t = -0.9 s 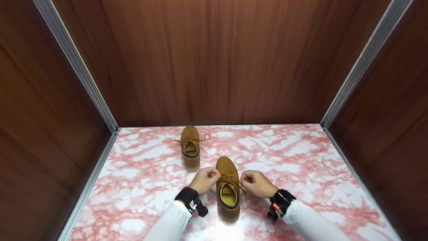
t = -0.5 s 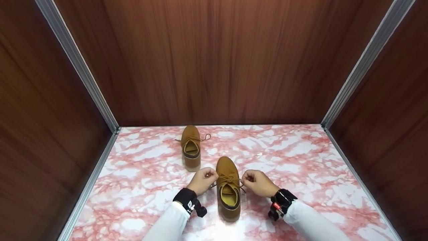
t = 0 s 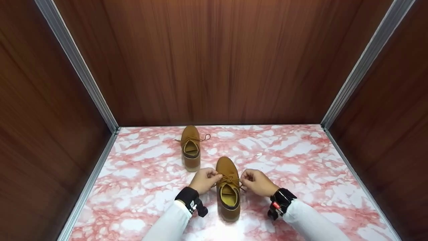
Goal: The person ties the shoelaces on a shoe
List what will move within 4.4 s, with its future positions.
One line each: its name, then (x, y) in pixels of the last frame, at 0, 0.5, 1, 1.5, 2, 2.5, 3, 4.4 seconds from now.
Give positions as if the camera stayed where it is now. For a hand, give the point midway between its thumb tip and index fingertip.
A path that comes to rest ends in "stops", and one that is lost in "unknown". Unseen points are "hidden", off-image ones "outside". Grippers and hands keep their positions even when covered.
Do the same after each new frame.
left hand: (223, 175) (220, 176) (218, 177) (217, 178) (217, 178) (211, 177) (209, 181) (209, 182)
right hand: (244, 179) (246, 175) (250, 176) (252, 176) (253, 175) (258, 175) (259, 176) (258, 178)

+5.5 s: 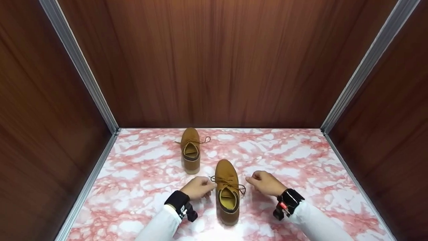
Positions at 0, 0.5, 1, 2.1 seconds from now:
tan lace-up shoe: (227, 191) (228, 192) (227, 192) (226, 154)
brown shoelace: (227, 184) (227, 184) (227, 184) (226, 148)
left hand: (217, 186) (226, 197) (229, 200) (225, 162)
right hand: (253, 180) (241, 198) (237, 200) (233, 162)

